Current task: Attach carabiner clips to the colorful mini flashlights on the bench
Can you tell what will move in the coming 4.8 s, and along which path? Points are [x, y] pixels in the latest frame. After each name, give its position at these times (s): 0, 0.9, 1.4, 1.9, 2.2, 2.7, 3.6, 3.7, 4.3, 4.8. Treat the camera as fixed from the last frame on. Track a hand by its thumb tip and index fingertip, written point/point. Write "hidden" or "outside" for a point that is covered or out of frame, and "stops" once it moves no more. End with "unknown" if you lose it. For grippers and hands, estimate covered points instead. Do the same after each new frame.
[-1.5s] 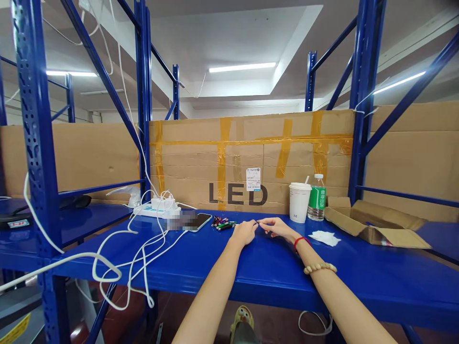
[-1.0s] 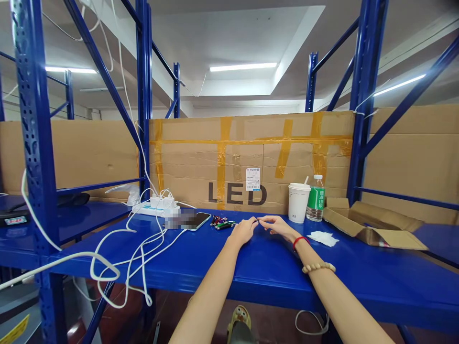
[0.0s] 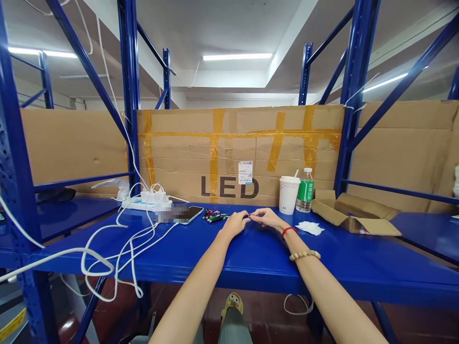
purple mini flashlight: [248, 217] [245, 216] [245, 212] [246, 212] [246, 213] [246, 202] [239, 213] [238, 213] [238, 217] [238, 218]
left hand: [249, 218]/[251, 220] [246, 216]/[248, 218] [246, 212]/[249, 218] [248, 213]/[250, 216] [248, 214]/[250, 216] [246, 202]/[248, 203] [241, 214]/[241, 222] [239, 214]/[240, 222] [238, 218]/[243, 223] [241, 218]/[244, 221]
right hand: [249, 217]/[252, 219] [245, 217]/[247, 218] [247, 214]/[245, 211] [249, 211]/[248, 211] [248, 213]/[248, 211] [247, 199]/[246, 200] [241, 212]/[245, 215] [240, 211]/[244, 215] [240, 217]/[245, 219] [242, 216]/[244, 221]

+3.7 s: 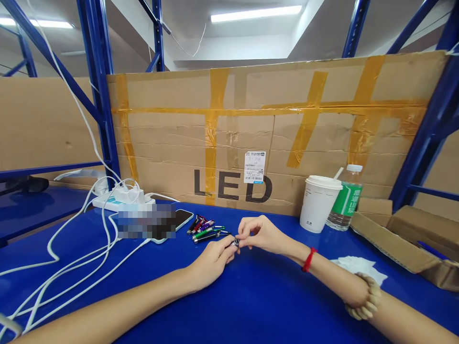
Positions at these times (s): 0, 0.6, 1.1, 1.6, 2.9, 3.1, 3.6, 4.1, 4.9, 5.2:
purple mini flashlight: [235, 242] [234, 246] [235, 247] [235, 242] [236, 254] [235, 249] [230, 249] [233, 249] [220, 234] [220, 236]
purple carabiner clip: hidden [264, 225] [264, 225] [264, 225] [264, 225] [264, 225] [264, 225] [264, 225] [248, 237] [236, 246]
left hand: [236, 243]/[238, 255] [234, 247]/[242, 254] [240, 248]/[245, 250] [238, 242]/[241, 252] [237, 254]/[242, 262] [235, 250]/[240, 253] [236, 250]/[242, 254] [240, 249]/[237, 261] [233, 231]/[225, 240] [234, 234]/[226, 241]
right hand: [237, 244]/[245, 246] [236, 252]/[246, 250] [240, 248]/[245, 250] [239, 244]/[238, 240] [236, 256]/[252, 259] [234, 251]/[251, 256] [234, 249]/[242, 253] [240, 248]/[245, 249] [255, 237]/[254, 240] [242, 249]/[240, 252]

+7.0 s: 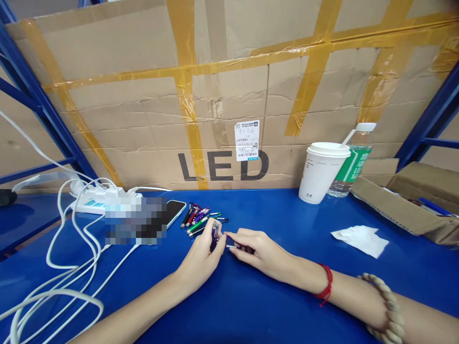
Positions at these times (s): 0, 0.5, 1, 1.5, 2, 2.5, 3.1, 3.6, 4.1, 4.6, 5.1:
purple mini flashlight: [214, 236] [219, 240] [223, 233] [228, 233] [223, 235] [229, 236] [237, 236] stops
purple carabiner clip: [235, 245] [235, 245] [236, 224] [232, 228] [236, 229] hidden hidden hidden hidden hidden hidden
left hand: [226, 235]/[222, 238] [230, 238]/[226, 246] [228, 233]/[229, 244] [232, 238]/[235, 246] [230, 235]/[230, 234] [226, 229]/[225, 227] [212, 220]/[222, 222] [211, 218]/[223, 226] [213, 220]/[224, 230] stops
right hand: [231, 250]/[226, 251] [233, 253]/[238, 261] [241, 229]/[232, 227] [238, 233]/[227, 230] [234, 238]/[227, 216] [233, 227]/[224, 233] [231, 235]/[220, 237] [231, 236]/[226, 245] [229, 238]/[225, 245] [229, 237]/[224, 246] [230, 239]/[222, 241]

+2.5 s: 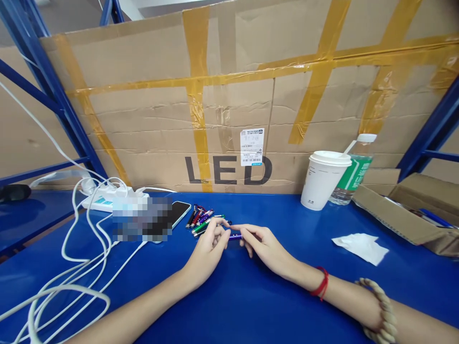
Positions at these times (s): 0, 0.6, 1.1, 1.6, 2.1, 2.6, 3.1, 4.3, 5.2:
purple mini flashlight: [234, 237] [245, 234] [245, 236] [244, 237] [243, 238] [245, 238] [243, 238] [242, 239] [261, 208]
left hand: [231, 230]/[230, 228] [218, 221]/[227, 223] [217, 218]/[227, 227] [219, 220]/[229, 231] [219, 222]/[229, 232] [221, 222]/[231, 234] [221, 222]/[230, 235] [220, 224]/[229, 235] [216, 231]/[221, 225]
right hand: [238, 228]/[229, 234] [235, 235]/[225, 238] [235, 237]/[230, 246] [233, 239]/[229, 246] [234, 238]/[228, 246] [235, 240]/[226, 242] [235, 241]/[227, 242] [235, 238]/[226, 242] [270, 213]/[259, 204]

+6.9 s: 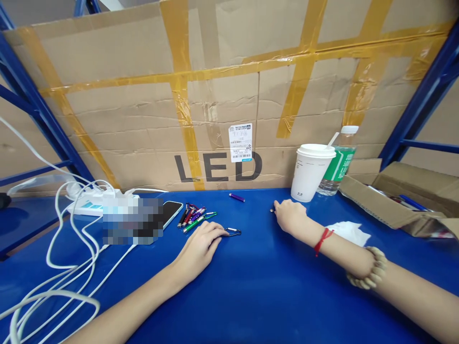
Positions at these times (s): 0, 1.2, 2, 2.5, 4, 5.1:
black mini flashlight: [219, 235] [212, 239] [213, 240] [208, 228] [218, 235] hidden
black carabiner clip: [234, 232] [233, 238] [236, 242] [235, 234] [234, 237] hidden
left hand: [221, 236]/[231, 236] [220, 235]/[226, 245] [223, 233]/[227, 241] [216, 226]/[221, 214] [224, 236]/[228, 221] [226, 241]/[230, 252]

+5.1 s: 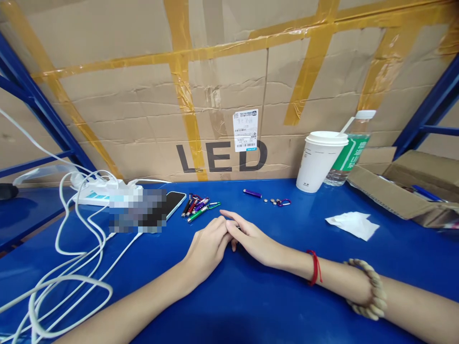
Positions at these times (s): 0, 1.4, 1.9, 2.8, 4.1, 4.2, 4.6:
left hand: [231, 231]/[235, 241] [207, 207]/[210, 206] [210, 208]/[217, 212] [219, 212]/[226, 220] [205, 206]/[216, 207] stops
right hand: [224, 223]/[218, 211] [224, 222]/[236, 237] [226, 220]/[238, 236] [226, 218]/[236, 234] [224, 225]/[233, 238] stops

